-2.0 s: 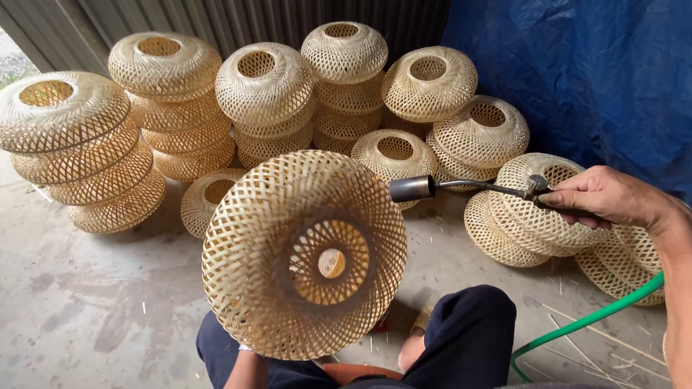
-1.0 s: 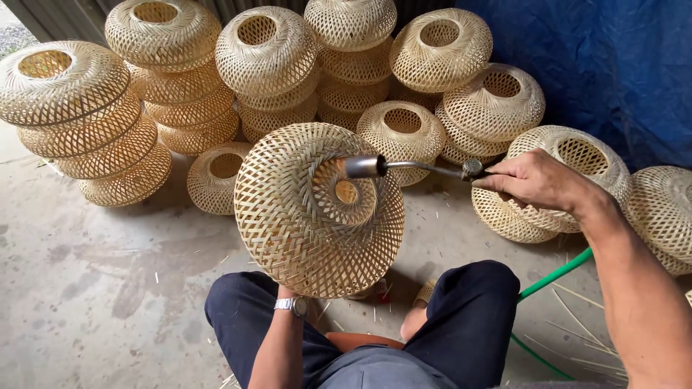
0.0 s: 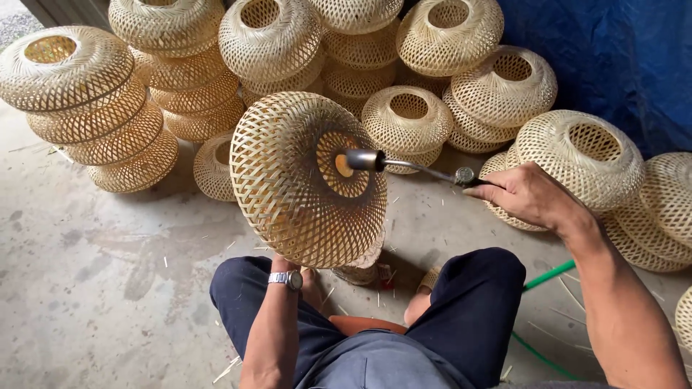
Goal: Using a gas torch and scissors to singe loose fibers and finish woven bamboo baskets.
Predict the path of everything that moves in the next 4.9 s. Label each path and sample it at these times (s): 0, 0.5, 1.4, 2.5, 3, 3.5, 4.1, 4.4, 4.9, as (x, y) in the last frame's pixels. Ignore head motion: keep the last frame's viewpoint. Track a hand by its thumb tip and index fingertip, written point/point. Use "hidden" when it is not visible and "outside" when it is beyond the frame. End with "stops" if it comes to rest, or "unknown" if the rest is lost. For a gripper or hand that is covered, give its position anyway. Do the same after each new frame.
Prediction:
woven bamboo basket: hidden hidden (319, 213) (325, 208) (314, 197) (314, 192) (323, 205) (314, 198) (287, 185)
gas torch with green hose: (432, 173) (458, 178) (447, 157) (445, 144) (445, 177) (427, 192) (421, 146) (411, 188) (443, 204)
right hand: (475, 193)/(479, 193) (499, 196)/(497, 196) (492, 175)/(491, 175) (481, 156)/(494, 175) (481, 188)/(495, 206) (468, 209)/(473, 224) (462, 160)/(461, 171) (454, 201)/(465, 206) (480, 220)/(495, 229)

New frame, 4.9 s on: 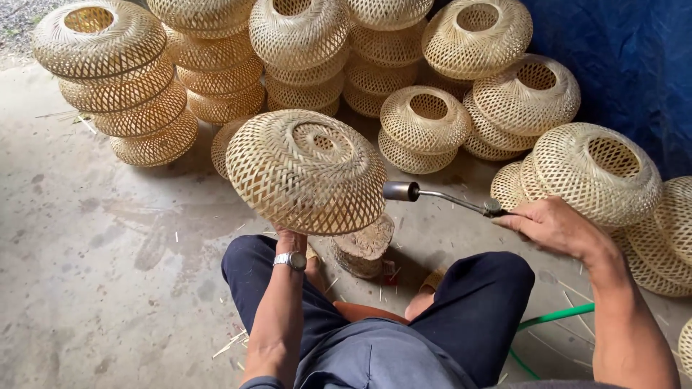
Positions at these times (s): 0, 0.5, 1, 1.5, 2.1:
woven bamboo basket: (306, 172) (323, 176) (323, 171) (318, 186) (313, 168)
gas torch with green hose: (463, 203) (452, 153) (461, 144) (479, 166) (448, 222)
left hand: (275, 200)/(289, 185) (293, 199)/(306, 191) (293, 208)/(306, 203) (289, 196)/(303, 186) (283, 192)/(295, 175)
right hand: (499, 222)/(512, 233) (486, 170)/(483, 177) (490, 163)/(500, 182) (508, 182)/(527, 208) (485, 245)/(489, 259)

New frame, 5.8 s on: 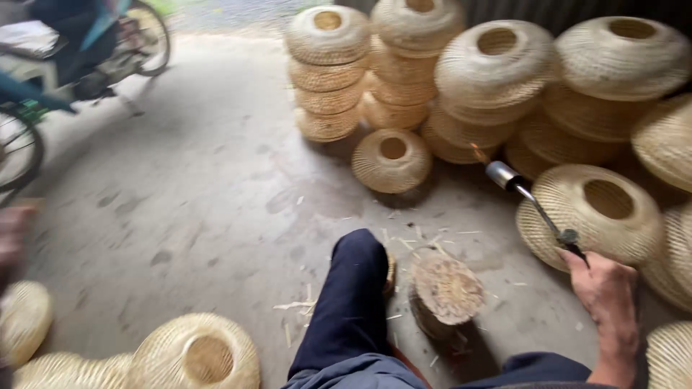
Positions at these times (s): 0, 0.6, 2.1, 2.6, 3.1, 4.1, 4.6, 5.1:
woven bamboo basket: (391, 161) (391, 161) (391, 161) (398, 141) (398, 182) (445, 263) (453, 252) (469, 249)
gas torch with green hose: (544, 216) (583, 248) hidden hidden (560, 287) (633, 277) (641, 305) (597, 292)
left hand: (104, 232)/(80, 202) (404, 237)/(402, 218) (399, 186)/(396, 167) (406, 174)/(399, 150) (399, 206)/(401, 197) (436, 303)/(445, 284) (433, 284)/(438, 249) (438, 294)/(449, 247)
right hand: (563, 255)/(579, 269) (591, 290)/(601, 296) unknown

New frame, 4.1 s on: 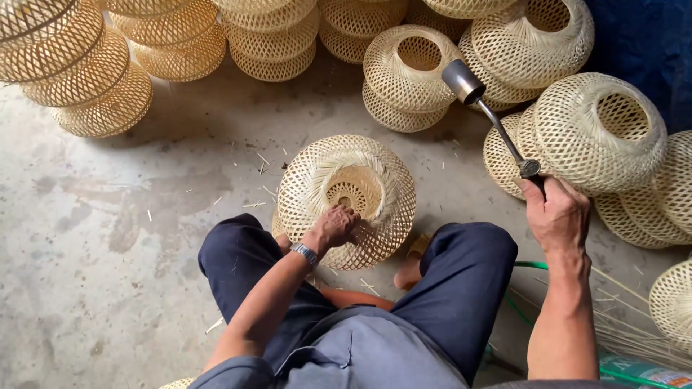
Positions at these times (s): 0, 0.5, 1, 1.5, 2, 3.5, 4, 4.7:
woven bamboo basket: (346, 201) (347, 199) (355, 181) (342, 179) (332, 156) (313, 140) (325, 115) (325, 115)
gas torch with green hose: (507, 138) (524, 165) (490, 177) (496, 191) (503, 190) (472, 166) (474, 167) (419, 164)
left hand: (359, 241)/(357, 217) (349, 239)/(333, 204) (357, 242)/(342, 191) (346, 233)/(340, 186) (345, 200)/(331, 156) (288, 182)/(250, 156) (302, 194)/(269, 165) (441, 208)/(452, 193)
right hand: (518, 180)/(535, 185) (535, 210)/(549, 224) (498, 216)/(511, 223) (500, 230)/(517, 240) (515, 236)/(527, 236) (486, 211)/(502, 211) (486, 212)/(501, 213) (440, 217)/(451, 208)

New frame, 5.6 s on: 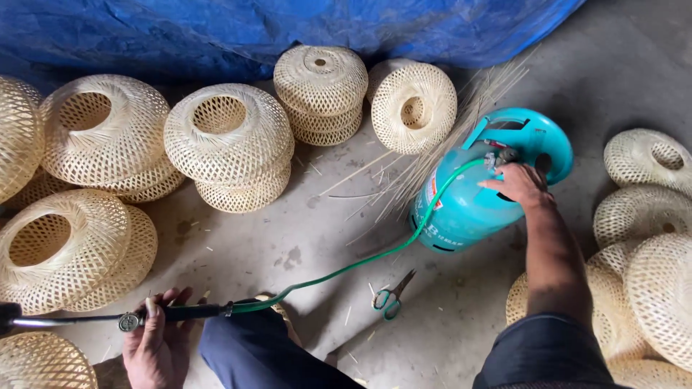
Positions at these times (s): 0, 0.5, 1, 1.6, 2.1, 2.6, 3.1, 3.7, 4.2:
gas torch with green hose: (103, 319) (101, 313) (85, 314) (106, 311) (111, 318) (128, 307) (127, 311) (115, 316) (111, 318)
teal gas cylinder: (487, 184) (484, 197) (459, 215) (418, 200) (339, 190) (321, 181) (307, 175) (288, 174) (321, 193)
left hand: (153, 309)/(157, 301) (154, 304)/(158, 297) (150, 311)/(151, 304) (163, 310)/(168, 301) (168, 314)/(173, 306) (179, 309)/(185, 300) (176, 313)/(182, 304) (167, 315)/(173, 306) (166, 314)/(170, 307)
right hand: (480, 187)/(494, 170) (468, 216)/(486, 210) (436, 173)/(448, 183) (397, 187)/(403, 178) (329, 198)/(321, 183) (312, 190)/(301, 158) (258, 140)/(285, 117) (311, 160)/(325, 157) (325, 177)/(351, 189)

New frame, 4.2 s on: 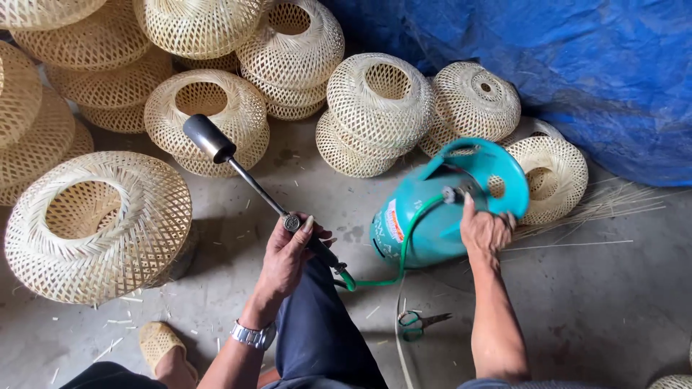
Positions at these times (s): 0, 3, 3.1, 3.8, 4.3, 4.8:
woven bamboo basket: (98, 227) (98, 227) (98, 227) (98, 227) (148, 270) (146, 259)
gas torch with green hose: (269, 200) (259, 95) (252, 91) (222, 173) (231, 201) (253, 202)
teal gas cylinder: (446, 207) hidden hidden hidden (365, 290) (365, 290)
orange plastic stool: hidden hidden hidden (260, 311) (226, 333) (226, 333)
right hand: (466, 199)/(477, 223) (275, 135)/(292, 134) (269, 132)/(284, 129) (248, 181)/(266, 172) (256, 209)/(274, 190) (278, 213)/(291, 195)

